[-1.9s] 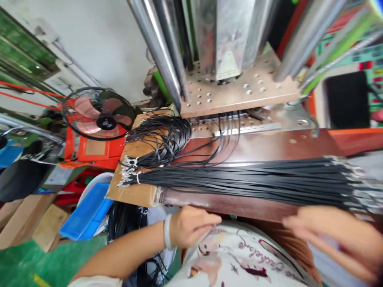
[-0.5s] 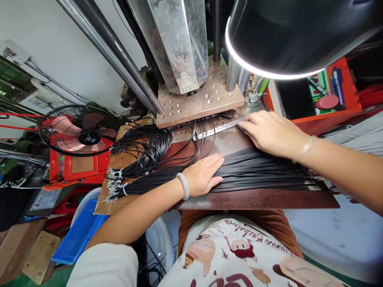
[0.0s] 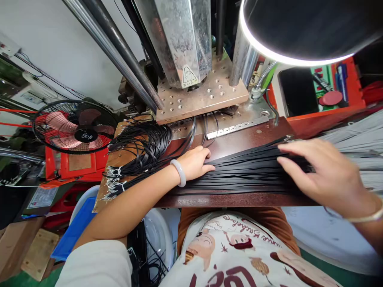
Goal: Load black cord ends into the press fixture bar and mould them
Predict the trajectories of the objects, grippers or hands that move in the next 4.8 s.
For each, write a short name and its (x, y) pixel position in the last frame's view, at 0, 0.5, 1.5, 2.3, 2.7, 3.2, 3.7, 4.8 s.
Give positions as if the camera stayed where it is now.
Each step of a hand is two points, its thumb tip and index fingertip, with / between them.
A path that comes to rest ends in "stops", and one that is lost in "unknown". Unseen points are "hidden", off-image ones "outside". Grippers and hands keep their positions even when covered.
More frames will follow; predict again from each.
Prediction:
slotted metal fixture bar: (235, 128) (235, 128) (235, 128) (228, 145) (226, 152) (234, 151) (237, 151) (237, 150)
small bunch of black cords: (239, 155) (241, 151) (257, 136) (231, 147) (212, 137) (224, 148) (233, 168) (240, 174)
left hand: (214, 167)/(210, 160) (209, 171)/(202, 169) (248, 150)/(238, 150) (244, 137)/(254, 136) (225, 125)/(228, 123) (225, 134)/(231, 136) (223, 145)/(233, 147) (224, 153)/(224, 154)
right hand: (280, 158)/(278, 147) (283, 179)/(284, 170) (287, 181)/(286, 175) (237, 132)/(225, 128) (236, 147)/(231, 140) (239, 140)/(235, 144) (246, 150)/(237, 152) (252, 145)/(248, 148)

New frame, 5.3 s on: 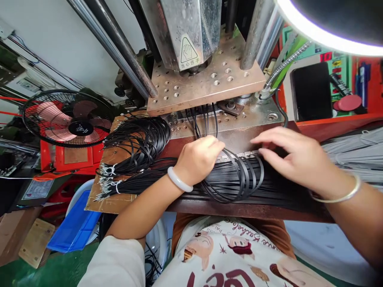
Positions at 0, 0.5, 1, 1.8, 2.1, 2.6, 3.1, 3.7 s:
slotted metal fixture bar: (237, 156) (227, 157) (218, 160) (241, 155) (229, 157) (215, 160) (239, 156) (234, 145)
small bunch of black cords: (239, 179) (231, 178) (225, 183) (234, 181) (224, 184) (213, 195) (237, 183) (237, 170)
left hand: (220, 148)/(223, 149) (216, 149)/(223, 149) (209, 153)/(217, 155) (214, 159)/(222, 162) (219, 156)/(221, 158) (196, 148)/(200, 142) (215, 160)/(210, 160) (206, 148)/(207, 143)
right hand: (259, 148)/(249, 145) (229, 143)/(230, 143) (224, 158)/(226, 162) (288, 141)/(283, 138) (224, 156)/(223, 159) (218, 160)/(221, 164) (258, 144)/(256, 141) (281, 152)/(285, 158)

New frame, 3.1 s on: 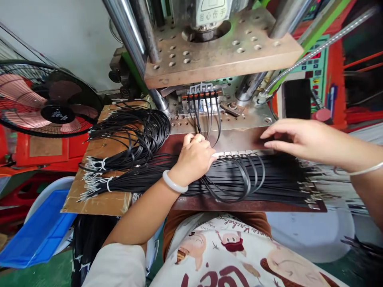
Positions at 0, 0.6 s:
slotted metal fixture bar: (242, 154) (243, 142)
small bunch of black cords: (239, 179) (244, 167)
left hand: (218, 157)/(213, 157) (214, 144)/(215, 139)
right hand: (260, 144)/(257, 141) (277, 153)/(279, 158)

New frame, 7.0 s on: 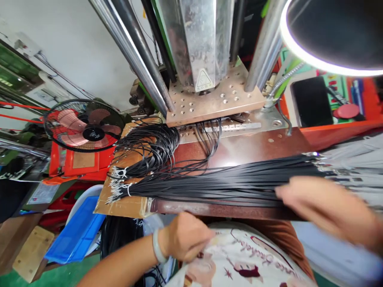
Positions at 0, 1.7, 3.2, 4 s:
slotted metal fixture bar: (232, 128) (232, 128) (232, 128) (244, 162)
small bunch of black cords: hidden (279, 159) (220, 145) (243, 178)
left hand: (205, 235)/(215, 231) (276, 168)/(256, 169) (241, 135)/(243, 134) (235, 155)/(245, 156)

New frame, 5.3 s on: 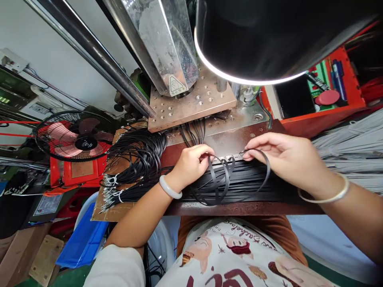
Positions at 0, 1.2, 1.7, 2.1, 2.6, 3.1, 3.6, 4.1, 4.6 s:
slotted metal fixture bar: (230, 159) hidden (233, 159) (236, 158) (228, 160) (219, 161) stops
small bunch of black cords: (226, 179) (226, 185) (225, 186) (227, 185) (217, 187) stops
left hand: (211, 158)/(215, 159) (252, 145)/(253, 146) (207, 159)/(209, 159) (209, 166)/(212, 167) (145, 146)/(144, 139) (142, 148)/(143, 143) (151, 151)/(153, 146) (155, 151)/(157, 147) (155, 152)/(158, 148)
right hand: (250, 152)/(248, 149) (243, 157)/(239, 161) (263, 141)/(267, 134) (262, 140)/(266, 133) (239, 174)/(240, 175) (241, 177)/(242, 179) (297, 152)/(290, 147) (243, 154)/(239, 154) (246, 155)/(239, 153)

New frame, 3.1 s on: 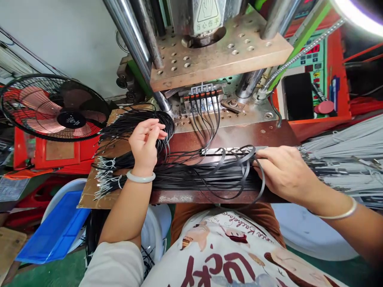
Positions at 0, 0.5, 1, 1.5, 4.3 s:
slotted metal fixture bar: (233, 151) (233, 150) (233, 150) (233, 150) (224, 148)
small bunch of black cords: (206, 126) (206, 126) (206, 126) (206, 126) (134, 114)
left hand: (159, 126)/(158, 122) (168, 131)/(169, 127) (171, 132)/(172, 129) (171, 134)/(172, 130) (130, 106)/(122, 118)
right hand: (256, 167)/(255, 169) (307, 147)/(298, 144) (263, 144)/(257, 144) (264, 146)/(258, 144) (243, 143)/(246, 144)

